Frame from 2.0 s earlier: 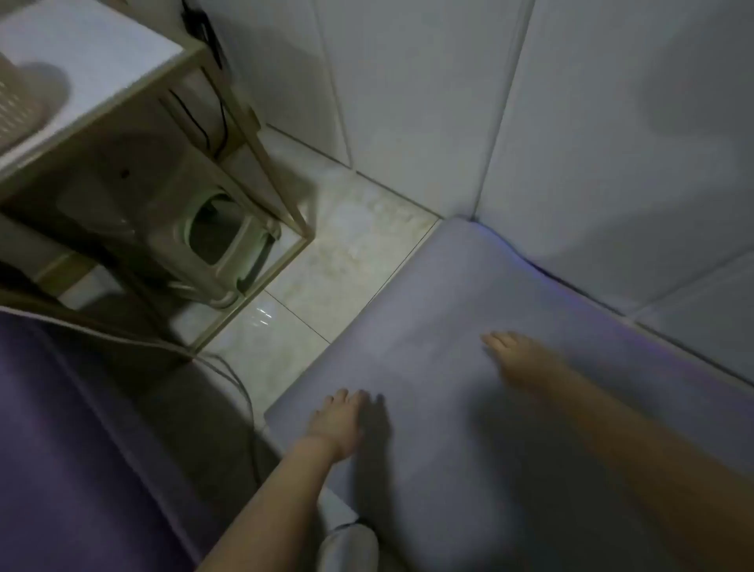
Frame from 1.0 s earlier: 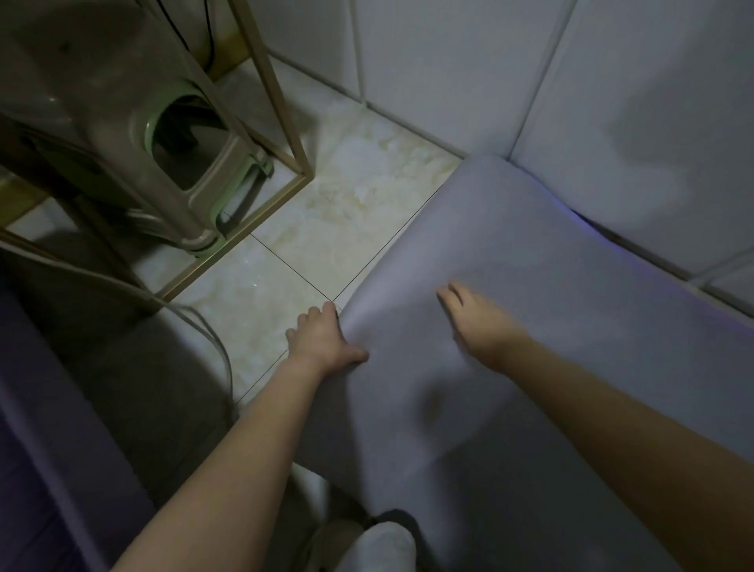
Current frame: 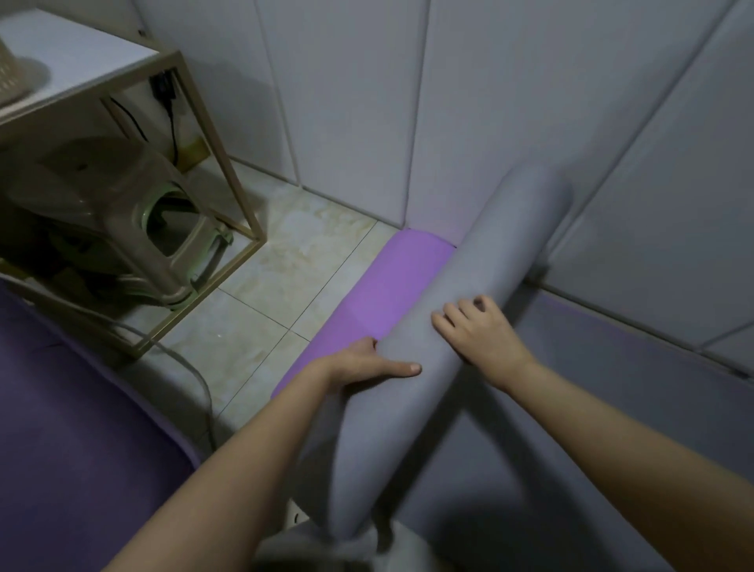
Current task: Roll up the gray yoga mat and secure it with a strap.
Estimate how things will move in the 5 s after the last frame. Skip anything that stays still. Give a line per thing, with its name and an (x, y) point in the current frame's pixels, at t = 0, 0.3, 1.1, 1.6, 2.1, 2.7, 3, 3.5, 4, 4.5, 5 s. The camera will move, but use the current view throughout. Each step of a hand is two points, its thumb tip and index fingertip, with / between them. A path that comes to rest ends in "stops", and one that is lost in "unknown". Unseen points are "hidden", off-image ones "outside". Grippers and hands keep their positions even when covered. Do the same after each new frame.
gray yoga mat: (454, 366) (451, 353) (465, 387) (514, 463) (524, 491) (518, 501) (516, 503) (544, 543) (537, 547) (563, 557) (544, 565)
left hand: (421, 366)/(401, 358) (423, 372)/(395, 326) (367, 396)/(377, 375) (446, 512)/(455, 427) (474, 522)/(476, 477) (426, 522)/(449, 478) (449, 543)/(463, 518) outside/(488, 531) outside/(490, 535) outside/(503, 554) outside/(482, 556)
right hand: (463, 322)/(453, 325) (501, 353)/(474, 317) (532, 414)/(534, 363) (462, 472)/(476, 411) (559, 525)/(534, 466) (561, 546)/(544, 496) outside/(550, 481) outside/(556, 517) outside/(555, 552) outside/(565, 527) outside

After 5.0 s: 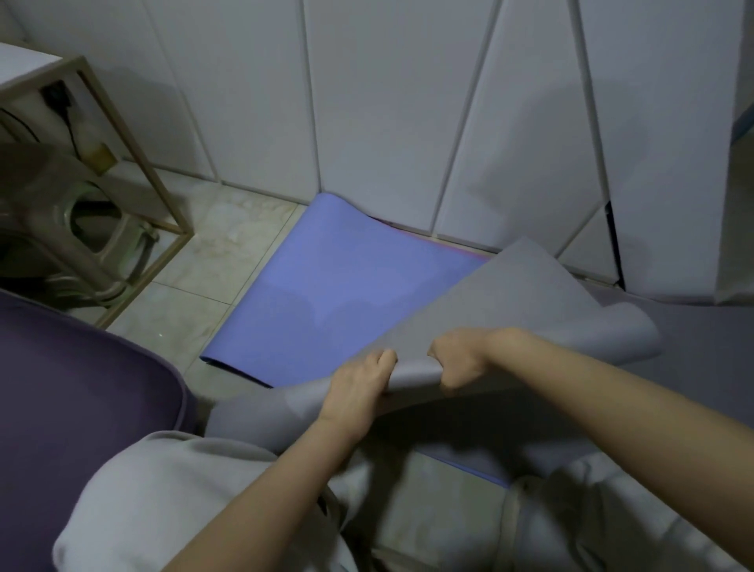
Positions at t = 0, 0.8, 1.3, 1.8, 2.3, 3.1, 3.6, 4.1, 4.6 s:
gray yoga mat: (430, 377) (429, 369) (439, 369) (448, 379) (449, 376) (457, 392) (459, 402) (470, 413) (485, 410)
left hand: (383, 396)/(386, 370) (381, 392)/(387, 359) (407, 397)/(415, 363) (412, 399)/(409, 359) (418, 406)/(420, 367) (431, 411)/(427, 364) (423, 432)/(423, 382) (432, 422)/(432, 376) (448, 438)/(452, 383)
right hand: (443, 381)/(437, 368) (439, 377)/(433, 345) (453, 374)/(434, 335) (459, 400)/(447, 361) (458, 390)/(442, 341) (454, 419)/(451, 375) (470, 427)/(458, 375) (466, 429)/(464, 389) (499, 432)/(489, 374)

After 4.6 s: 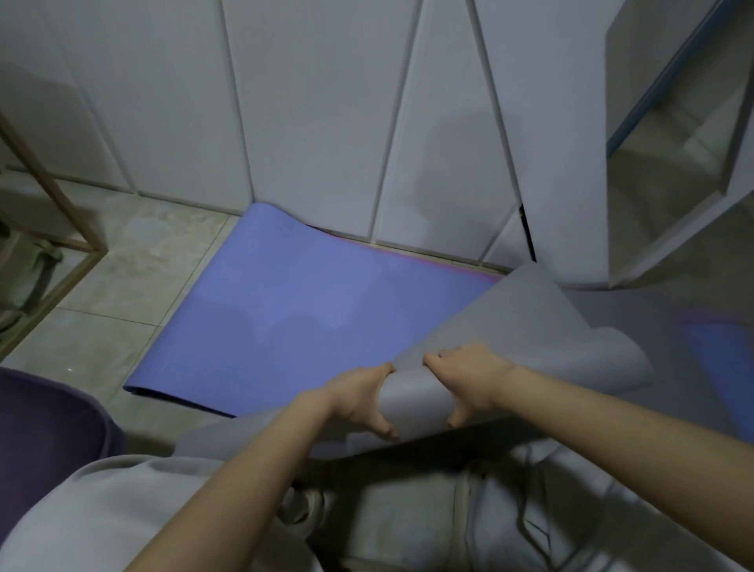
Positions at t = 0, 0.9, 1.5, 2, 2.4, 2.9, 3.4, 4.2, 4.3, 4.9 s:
gray yoga mat: (430, 399) (425, 379) (427, 397) (470, 411) (458, 408) (477, 416) (492, 414) (509, 410) (517, 414) (497, 376)
left hand: (399, 430)/(399, 378) (401, 404)/(395, 355) (397, 433)/(404, 370) (419, 450)/(407, 363) (416, 440)/(415, 392) (446, 449)/(435, 374) (454, 444)/(451, 389) (470, 487)/(443, 387) (478, 483)/(453, 390) (454, 377)/(465, 341)
right hand: (444, 417)/(431, 365) (441, 401)/(421, 345) (437, 422)/(435, 369) (435, 425)/(449, 402) (472, 434)/(449, 375) (486, 435)/(471, 380) (505, 445)/(488, 384) (519, 421)/(509, 361) (528, 428)/(519, 374) (511, 408)/(516, 347)

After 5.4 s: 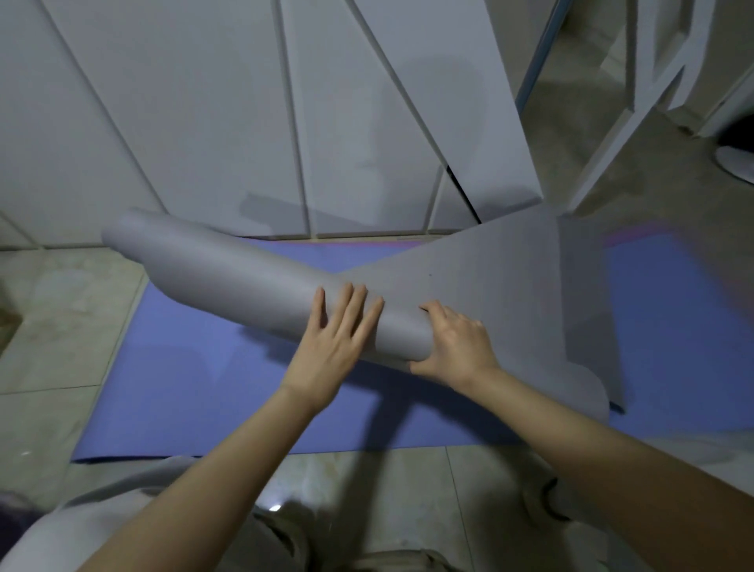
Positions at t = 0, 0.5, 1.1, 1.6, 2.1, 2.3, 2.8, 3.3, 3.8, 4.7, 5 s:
gray yoga mat: (395, 328) (404, 353) (416, 383) (436, 393) (446, 400) (454, 387) (449, 385) (457, 385) (460, 375) (439, 396) (445, 392)
left hand: (322, 353)/(363, 294) (348, 348)/(388, 315) (364, 385)/(403, 342) (393, 441)/(422, 354) (414, 406)/(441, 360) (418, 398)/(450, 339) (398, 427)/(435, 346) (428, 408)/(450, 342) (420, 430)/(447, 341) (366, 409)/(418, 355) (381, 422)/(423, 350)
right hand: (404, 357)/(419, 305) (414, 382)/(414, 349) (425, 416)/(432, 358) (451, 409)/(447, 368) (453, 443)/(457, 371) (464, 415)/(470, 356) (455, 394)/(456, 356) (476, 429)/(468, 340) (466, 393)/(478, 336) (431, 435)/(451, 366) (444, 411)/(459, 358)

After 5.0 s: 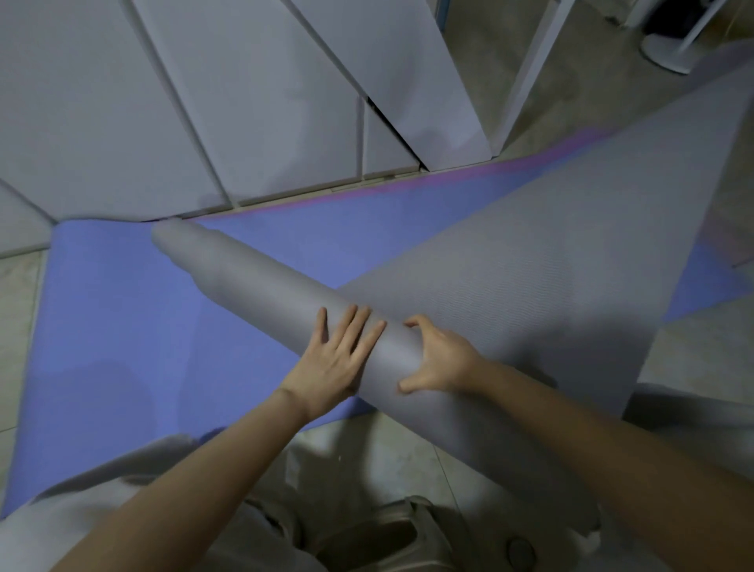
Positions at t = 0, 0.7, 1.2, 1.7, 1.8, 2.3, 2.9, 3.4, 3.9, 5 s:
gray yoga mat: (395, 360) (393, 351) (424, 369) (458, 351) (458, 349) (459, 332) (465, 340) (443, 285) (399, 313) (401, 320)
left hand: (334, 405)/(364, 321) (363, 369)/(384, 310) (382, 422)/(406, 327) (431, 403)/(441, 336) (446, 390)/(456, 327) (445, 289)/(426, 243) (453, 276)/(438, 249) (421, 207)/(411, 189) (363, 248)/(350, 224) (383, 393)/(400, 289)
right hand: (395, 382)/(405, 320) (390, 386)/(403, 303) (433, 387)/(440, 330) (464, 377)/(454, 323) (475, 373)/(462, 320) (493, 353)/(476, 307) (506, 361)/(484, 318) (491, 340)/(462, 283) (459, 365)/(429, 304) (427, 344)/(430, 288)

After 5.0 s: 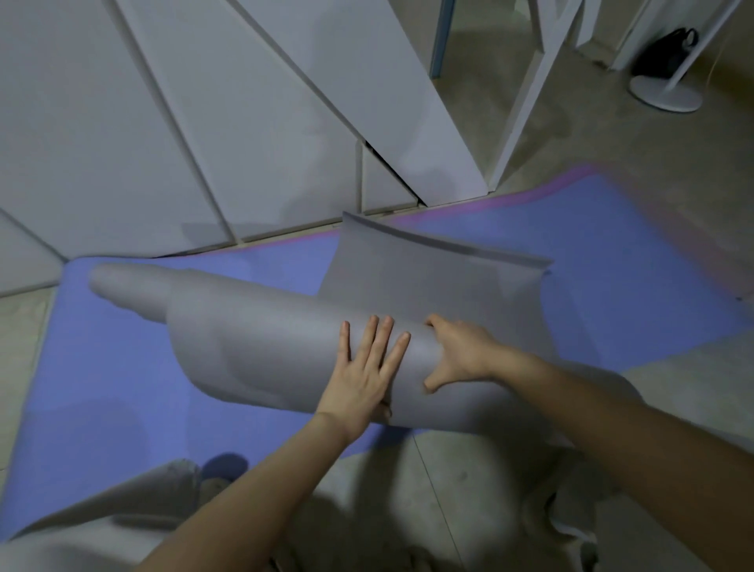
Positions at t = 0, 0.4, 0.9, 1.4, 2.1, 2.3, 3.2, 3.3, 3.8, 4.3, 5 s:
gray yoga mat: (395, 360) (395, 364) (402, 360) (386, 369) (400, 361) (405, 350) (386, 318) (393, 315) (369, 345) (353, 351) (352, 361)
left hand: (376, 436)/(392, 329) (367, 414)/(393, 339) (367, 386)/(400, 315) (331, 396)/(384, 322) (363, 342)/(388, 312) (378, 341)/(366, 300) (396, 319)/(339, 279) (385, 344)/(350, 282) (354, 365)/(392, 334) (358, 377)/(392, 309) (334, 389)/(391, 345)
right hand: (420, 385)/(423, 327) (418, 393)/(419, 347) (415, 386)/(432, 318) (409, 390)/(408, 355) (409, 391)/(447, 327) (406, 375)/(444, 327) (378, 377)/(399, 326) (400, 371)/(400, 327) (402, 397)/(386, 359) (402, 467)/(435, 357) (412, 422)/(415, 356)

